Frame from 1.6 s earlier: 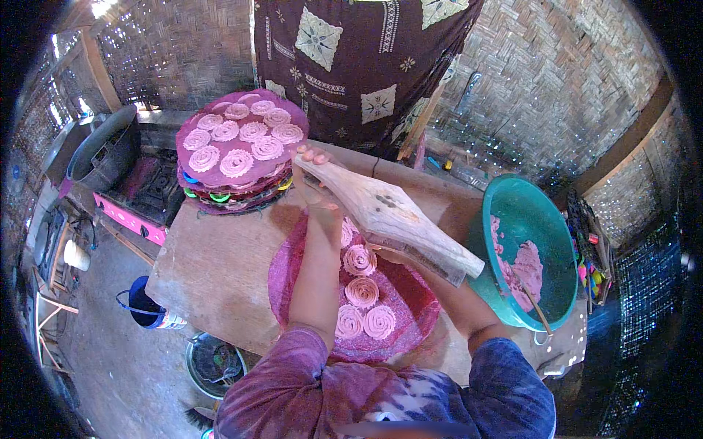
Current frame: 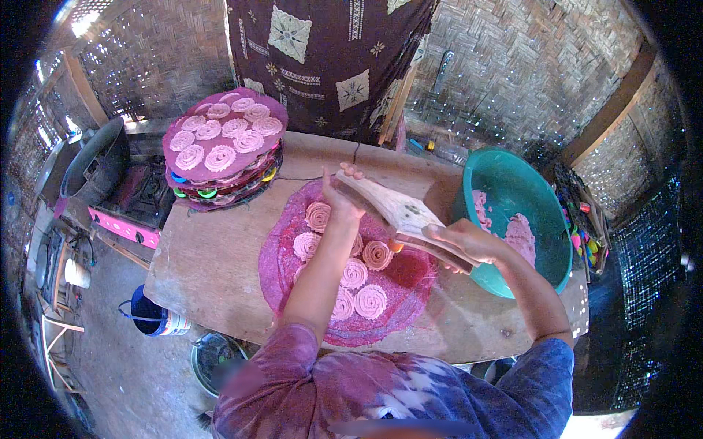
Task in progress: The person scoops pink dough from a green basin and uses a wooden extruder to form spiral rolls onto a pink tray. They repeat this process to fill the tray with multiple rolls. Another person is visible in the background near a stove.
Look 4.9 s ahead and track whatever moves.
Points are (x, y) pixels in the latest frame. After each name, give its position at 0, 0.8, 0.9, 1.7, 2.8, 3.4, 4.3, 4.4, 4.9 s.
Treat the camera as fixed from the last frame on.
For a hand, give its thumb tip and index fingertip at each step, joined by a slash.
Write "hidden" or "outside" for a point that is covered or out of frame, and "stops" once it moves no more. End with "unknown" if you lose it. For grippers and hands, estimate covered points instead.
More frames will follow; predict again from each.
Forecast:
wooden extruder plunger with pale handle: (406, 214) (407, 198) (406, 198) (419, 224) (431, 238) (408, 251) (388, 264) (408, 266) (497, 263)
wooden extruder body with orange barrel: (398, 234) (398, 219) (398, 220) (400, 239) (420, 258) (398, 269) (370, 274) (390, 282) (478, 282)
left hand: (319, 166)/(339, 167) (321, 154)/(331, 156) (317, 149)/(327, 150) (327, 145)/(352, 157) (353, 176)/(367, 186) (337, 186)/(346, 201) (279, 169)/(308, 198) (293, 174)/(337, 188) (352, 331)/(351, 321)
right hand: (429, 230)/(438, 256) (411, 224)/(400, 222) (400, 224)/(392, 218) (450, 235)/(425, 266) (456, 257)/(464, 289) (445, 254)/(411, 270) (440, 270)/(414, 285) (450, 283)/(420, 297) (493, 309)/(450, 314)

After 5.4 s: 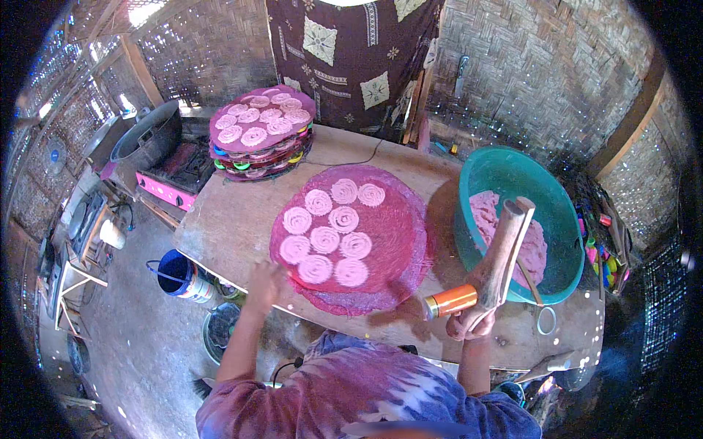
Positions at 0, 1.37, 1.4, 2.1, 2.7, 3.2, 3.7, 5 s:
wooden extruder plunger with pale handle: (509, 261) (487, 255) (481, 251) (429, 296) (538, 243) (396, 224) (395, 251) (416, 135)
wooden extruder body with orange barrel: (488, 280) (468, 273) (465, 270) (431, 299) (359, 203) (349, 164) (368, 224) (489, 184)
wooden spatula: (529, 283) (529, 283) (529, 283) (529, 283) (529, 283) (519, 287) (544, 258) (587, 226)
round pink mesh tray: (347, 236) (361, 241) stops
left hand: (284, 278)/(288, 270) (398, 266)/(406, 256) (401, 268)/(408, 253) (460, 290)/(453, 278) (378, 224)/(381, 210) (371, 191)/(371, 177) (396, 234)/(392, 215) (496, 181)/(493, 160)
right hand: (497, 312)/(455, 305) (495, 306)/(452, 305) (493, 305)/(452, 305) (472, 305)/(440, 244) (594, 197)/(604, 198) (519, 267)/(522, 267) (552, 265)/(552, 262) (588, 238)/(581, 222)

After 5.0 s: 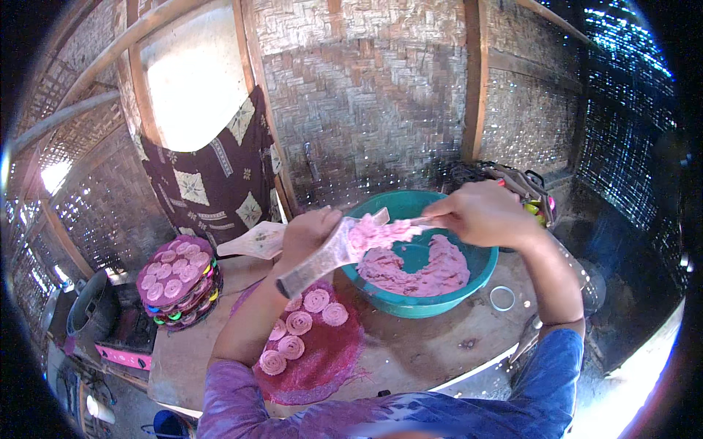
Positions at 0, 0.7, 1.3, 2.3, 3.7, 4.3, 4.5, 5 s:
wooden extruder plunger with pale handle: (267, 240) (280, 272) (259, 260) (271, 274) (278, 326) (324, 286) (297, 297) (307, 323)
wooden extruder body with orange barrel: (343, 244) (338, 228) (319, 221) (271, 222) (294, 360) (264, 352) (284, 342) (301, 346)
wooden spatula: (415, 223) (373, 205) (365, 249) (445, 282) (455, 276) stops
left hand: (348, 238)/(335, 224) (355, 225)/(347, 221) (328, 217)/(322, 214) (289, 233)/(285, 225) (315, 370)/(315, 357) (176, 304)/(205, 237) (210, 267)/(244, 226) (244, 304)/(254, 295)
right hand: (445, 225)/(432, 217) (411, 246)/(401, 223) (389, 276)/(381, 255) (453, 277)/(452, 270) (300, 365)/(287, 307) (351, 319)/(309, 370) (356, 320)/(317, 370) (334, 335)/(342, 357)

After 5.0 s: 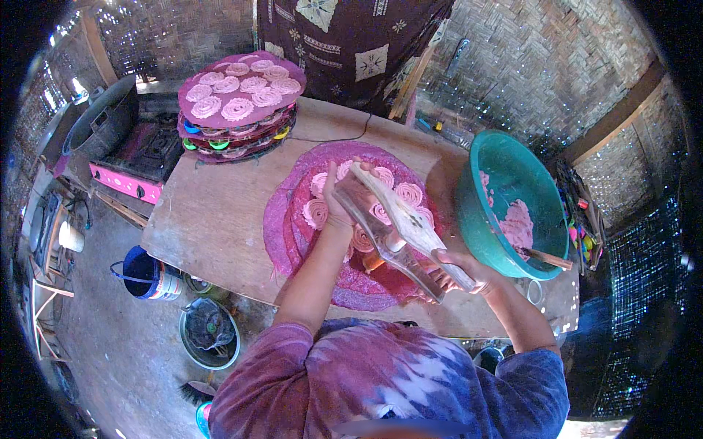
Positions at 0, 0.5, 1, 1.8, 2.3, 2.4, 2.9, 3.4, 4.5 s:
wooden extruder plunger with pale handle: (412, 223) (426, 220) (434, 221) (445, 217) (455, 214) (454, 215) (471, 214) (467, 205) (436, 198)
wooden extruder body with orange barrel: (390, 245) (403, 239) (411, 236) (413, 226) (425, 223) (424, 224) (431, 229) (434, 217) (417, 210)
left hand: (334, 164)/(356, 160) (325, 154)/(357, 150) (346, 148)/(374, 150) (369, 225)/(372, 228) (349, 267)/(349, 259) (350, 272)/(348, 261) (341, 145)/(372, 134) (390, 108)/(431, 122) (368, 124)/(389, 131)
right hand: (440, 252)/(420, 273) (455, 253)/(433, 269) (463, 257)/(444, 273) (465, 258)/(436, 264) (474, 257)/(441, 260) (474, 259)/(441, 260) (494, 267)/(455, 253) (490, 216)/(448, 245) (459, 218)/(446, 249)

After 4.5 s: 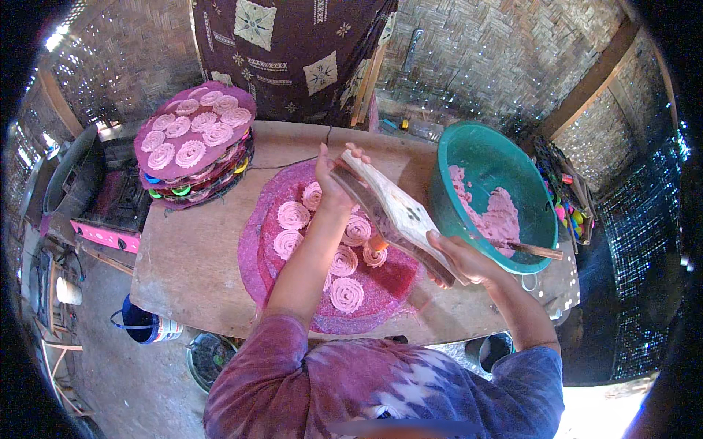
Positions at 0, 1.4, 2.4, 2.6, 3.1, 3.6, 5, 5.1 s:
wooden extruder plunger with pale handle: (406, 213) (431, 219) (461, 224) (463, 225) (445, 256) (399, 252) (435, 253) (435, 252)
wooden extruder body with orange barrel: (388, 229) (409, 224) (438, 231) (439, 231) (415, 265) (386, 267) (415, 258) (415, 256)
left hand: (324, 145)/(346, 149) (375, 214)/(378, 222) (365, 237)/(363, 234) (365, 241)/(363, 238) (346, 133)/(410, 138) (328, 191)/(349, 199) (382, 241)/(390, 249) (383, 244)/(388, 248)
right hand: (433, 232)/(425, 263) (448, 247)/(434, 265) (476, 259)/(451, 274) (477, 262)/(450, 269) (470, 278)/(438, 293) (427, 264)/(418, 298) (457, 271)/(445, 298) (455, 271)/(445, 297)

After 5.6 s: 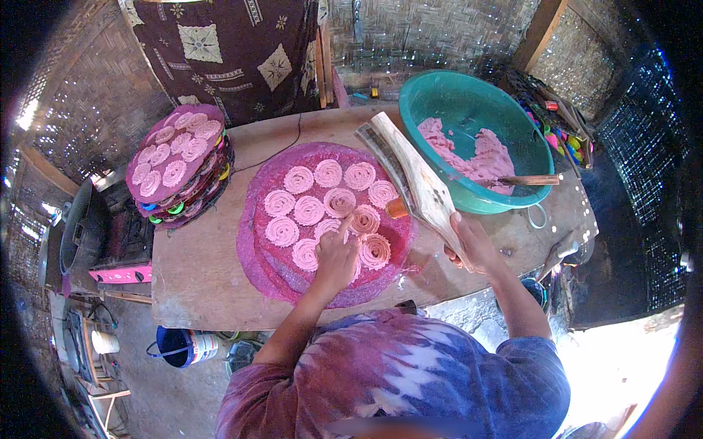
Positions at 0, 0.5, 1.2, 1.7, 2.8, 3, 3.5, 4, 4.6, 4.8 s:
wooden extruder plunger with pale handle: (429, 192) (427, 195) (391, 265) (415, 223) (326, 178) (293, 127) (326, 101) (367, 74) (370, 78) (343, 92)
wooden extruder body with orange barrel: (409, 203) (402, 205) (405, 291) (367, 249) (310, 141) (319, 157) (404, 108) (442, 96) (453, 90) (417, 50)
wooden spatula: (528, 180) (528, 180) (528, 180) (528, 180) (523, 156) (511, 166) (486, 169) (547, 128) (549, 118) (564, 88)
left hand: (360, 246)/(362, 236) (368, 258)/(353, 228) (410, 275)/(410, 262) (378, 267)/(379, 253) (340, 157)/(312, 127) (332, 160)/(315, 133) (421, 109)/(411, 94) (446, 98)/(440, 78) (459, 93)/(453, 75) (453, 56)/(443, 51)
right hand: (455, 212)/(442, 238) (452, 218)/(439, 244) (399, 225)/(401, 228) (412, 241)/(406, 209) (522, 166)/(523, 163) (511, 176)/(511, 170) (481, 174)/(489, 176) (557, 151)/(547, 142) (534, 143)/(528, 117) (562, 132)/(560, 118)

